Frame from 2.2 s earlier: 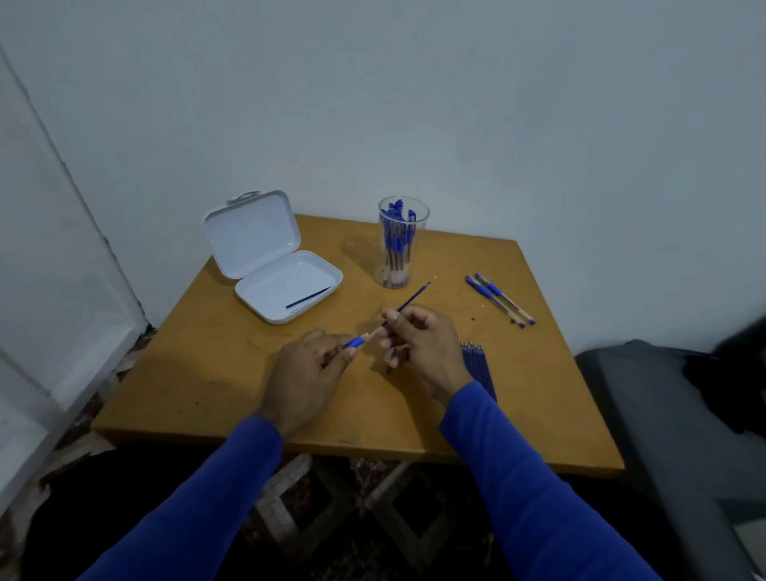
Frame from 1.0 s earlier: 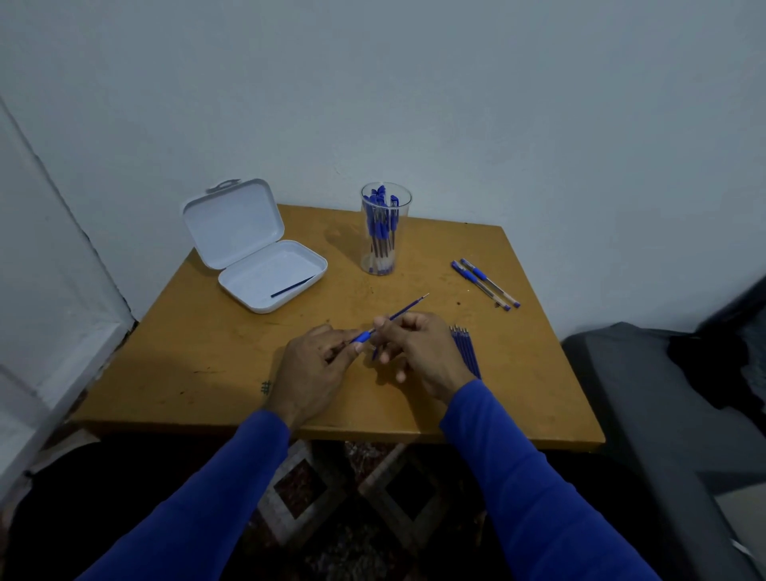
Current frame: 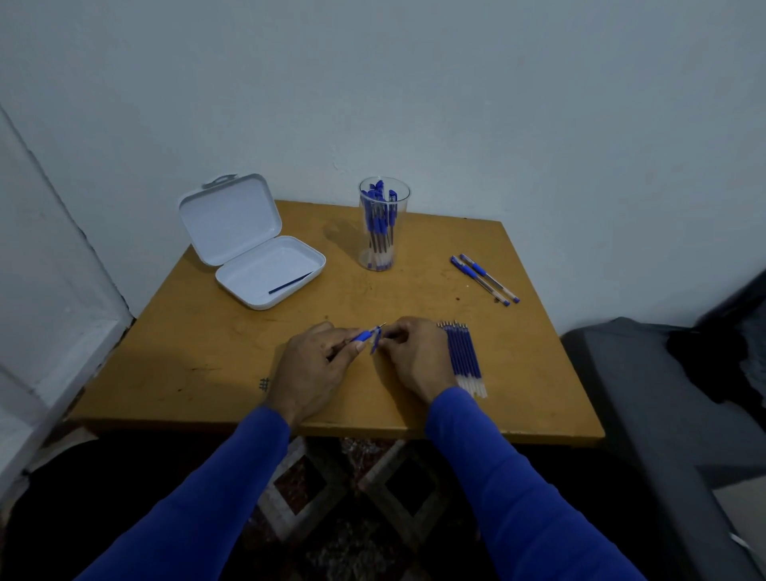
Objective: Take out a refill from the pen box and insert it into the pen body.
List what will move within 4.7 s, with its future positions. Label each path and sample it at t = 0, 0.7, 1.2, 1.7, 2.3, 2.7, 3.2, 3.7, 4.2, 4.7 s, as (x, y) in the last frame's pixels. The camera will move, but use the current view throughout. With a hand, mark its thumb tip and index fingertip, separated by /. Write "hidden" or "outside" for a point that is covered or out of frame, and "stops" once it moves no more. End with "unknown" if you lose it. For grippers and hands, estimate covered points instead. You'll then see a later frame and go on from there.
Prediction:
blue and clear pen cap: (377, 339) (377, 339) (377, 339) (377, 339) hidden hidden hidden (379, 331) (395, 326) (384, 330)
small metal pen tip: hidden (390, 330) (380, 333) (379, 335) (379, 334) (378, 336) (379, 336) (373, 326) (377, 331) hidden
right hand: (388, 334)/(384, 330) (398, 331)/(389, 326) (385, 317)/(382, 337) (384, 323)/(380, 330) (381, 324)/(379, 341) (383, 331)/(376, 334) (386, 332)/(381, 327) (369, 335)/(377, 327) (398, 315)/(403, 310) (385, 325)/(388, 318)

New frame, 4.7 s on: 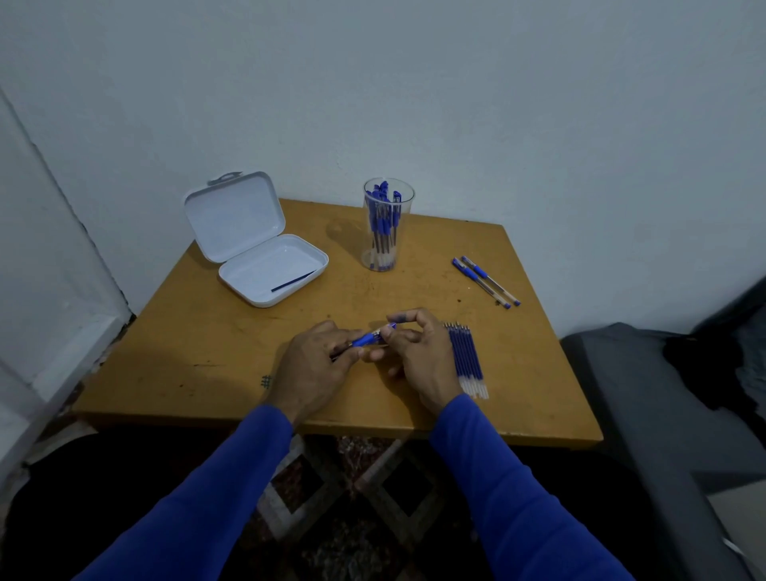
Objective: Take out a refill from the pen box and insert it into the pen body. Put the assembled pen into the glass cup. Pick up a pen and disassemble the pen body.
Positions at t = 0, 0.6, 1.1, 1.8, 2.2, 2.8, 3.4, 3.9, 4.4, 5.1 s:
clear pen body with blue grip: (358, 343) (359, 344) (359, 341) (420, 184) (412, 153) (390, 218) hidden hidden hidden hidden
blue and clear pen cap: (387, 329) (386, 331) (386, 327) (437, 150) (423, 118) (392, 183) hidden hidden hidden hidden
clear pen body with blue grip: (480, 283) (480, 283) (480, 283) (480, 283) (480, 283) (480, 283) (480, 283) (476, 281) (463, 285) (358, 335)
blue and clear pen cap: (457, 264) (457, 264) (457, 264) (457, 264) (457, 264) (457, 264) (457, 264) (457, 265) (447, 265) (368, 298)
left hand: (362, 344)/(364, 325) (356, 346)/(365, 327) (361, 342)/(365, 322) (395, 292)/(388, 274) (395, 298)/(389, 282) (394, 296)/(388, 278) (420, 300)/(419, 283) (435, 299)/(432, 287) (431, 292)/(430, 284) (361, 327)/(363, 315)
right hand: (387, 325)/(391, 318) (385, 328)/(388, 324) (383, 325)/(389, 318) (436, 161)/(432, 136) (427, 134)/(418, 110) (400, 183)/(397, 189) (479, 238)/(472, 244) (494, 289)/(490, 288) (475, 296)/(468, 297) (353, 350)/(376, 279)

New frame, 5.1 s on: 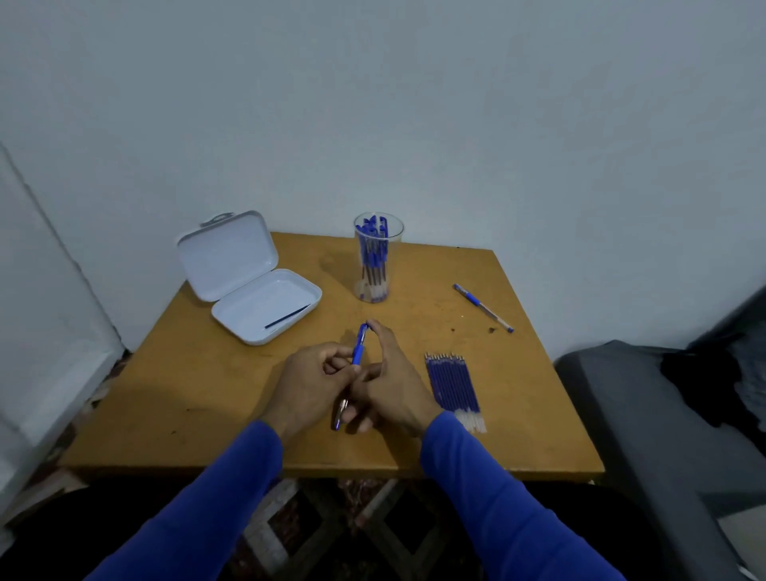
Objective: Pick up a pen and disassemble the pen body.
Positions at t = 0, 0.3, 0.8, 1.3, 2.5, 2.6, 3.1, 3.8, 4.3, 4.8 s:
clear pen body with blue grip: (353, 371) (335, 372) (337, 385) (337, 381) (333, 380) (333, 380) (336, 383) stops
blue and clear pen cap: (363, 333) (369, 354) (366, 368) (365, 368) (376, 362) (375, 362) (372, 366) (367, 371) stops
left hand: (355, 363)/(358, 350) (329, 374)/(342, 365) (338, 382)/(350, 368) (335, 379)/(345, 369) (335, 376)/(342, 368) (334, 376)/(342, 369) (339, 382)/(346, 368) stops
right hand: (348, 388)/(369, 314) (354, 350)/(362, 354) (354, 373)/(356, 368) (357, 365)/(354, 368) (368, 359)/(372, 356) (369, 359)/(377, 352) (357, 362)/(361, 385) (359, 383)/(356, 371) (359, 373)/(360, 371) (360, 369)/(358, 380)

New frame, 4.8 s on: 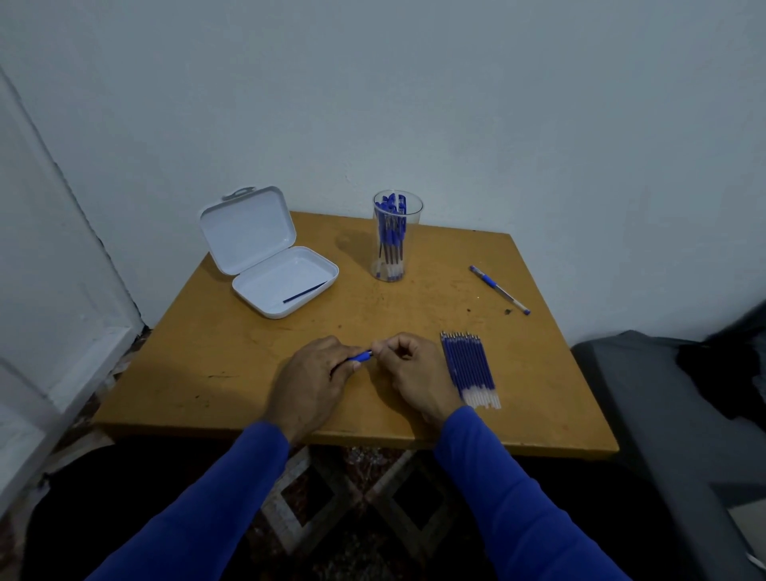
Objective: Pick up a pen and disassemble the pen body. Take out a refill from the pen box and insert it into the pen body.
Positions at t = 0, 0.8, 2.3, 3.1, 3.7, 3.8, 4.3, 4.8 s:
clear pen body with blue grip: (354, 359) (353, 358) (351, 355) (349, 353) (349, 353) (349, 353) (342, 341) (248, 309)
small metal pen tip: (376, 351) (394, 347) hidden (391, 349) (391, 349) (391, 349) (391, 349) hidden
blue ink refill: hidden hidden (396, 338) (493, 356) (489, 366) (489, 366) hidden hidden
left hand: (357, 358)/(364, 346) (356, 355)/(363, 345) (353, 353)/(363, 344) (353, 351)/(360, 342) (352, 352)/(357, 341) (352, 352)/(357, 341) (344, 340)/(350, 330) (252, 309)/(251, 301)
right hand: (377, 343)/(375, 354) (401, 342)/(395, 340) (397, 333)/(390, 334) (491, 349)/(493, 347) (488, 352)/(486, 356) (488, 353)/(486, 355) (428, 327)/(431, 325) (313, 290)/(304, 292)

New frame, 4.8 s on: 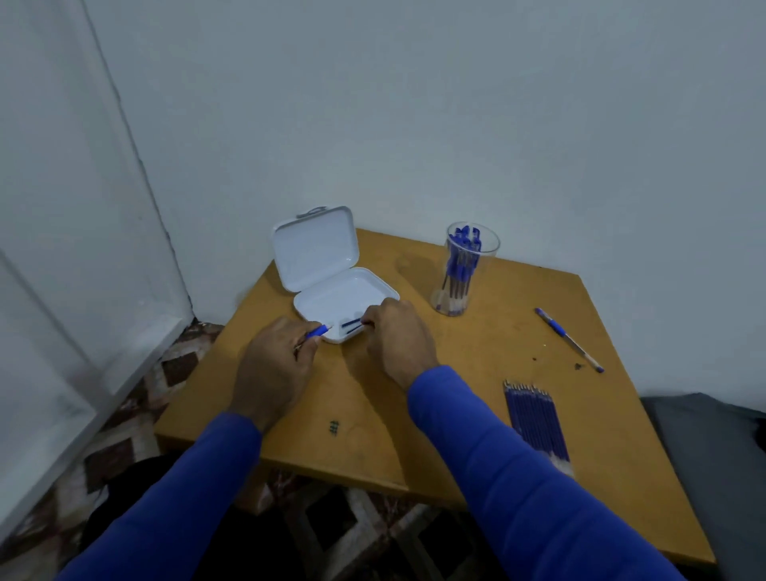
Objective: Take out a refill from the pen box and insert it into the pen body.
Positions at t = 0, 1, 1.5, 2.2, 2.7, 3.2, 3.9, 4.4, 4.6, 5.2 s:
clear pen body with blue grip: (311, 334) (296, 335) (371, 369) (422, 399) stops
blue ink refill: (359, 320) (390, 346) (409, 363) (493, 378) (496, 382) (478, 386) hidden hidden hidden hidden
left hand: (316, 336)/(315, 325) (298, 335)/(298, 323) (376, 369)/(377, 356) (428, 399)/(434, 387) stops
right hand: (376, 320)/(366, 320) (343, 300)/(336, 296) (422, 351)/(409, 345) (471, 384)/(463, 393) (474, 385)/(467, 392) (486, 378)/(470, 391) (470, 390)/(465, 382) (458, 388)/(455, 388) (468, 391)/(465, 389) (456, 390)/(454, 388)

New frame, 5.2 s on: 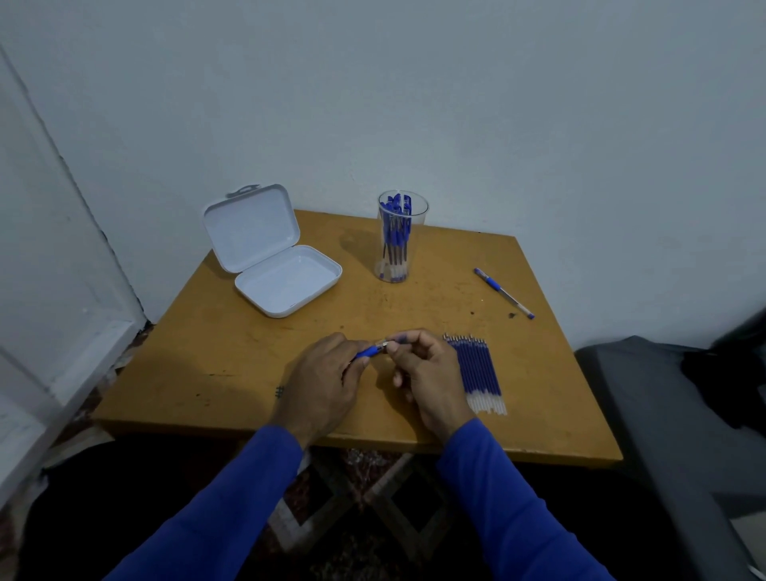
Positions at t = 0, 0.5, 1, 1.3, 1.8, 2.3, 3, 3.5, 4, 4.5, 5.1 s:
clear pen body with blue grip: (361, 355) (362, 356) (362, 353) (362, 353) (363, 351) (359, 347) (354, 344) (357, 345) (359, 345) (355, 345) (396, 287)
blue and clear pen cap: (386, 344) (386, 344) (386, 344) (386, 344) (386, 344) (386, 344) (384, 343) (401, 323) (387, 328) (381, 327) (417, 258)
left hand: (364, 353)/(371, 342) (364, 354)/(373, 344) (363, 350)/(372, 341) (365, 350)/(374, 338) (365, 349)/(373, 335) (362, 345)/(368, 329) (358, 342)/(365, 327) (361, 344)/(368, 327) (362, 343)/(366, 326) (358, 346)/(365, 327) (390, 319)/(388, 304)
right hand: (392, 342)/(390, 342) (388, 345)/(384, 344) (385, 331)/(387, 349) (386, 335)/(386, 343) (386, 339)/(384, 342) (382, 328)/(379, 333) (391, 343)/(392, 336) (399, 326)/(395, 311) (382, 331)/(392, 319) (375, 331)/(384, 320) (411, 268)/(413, 244)

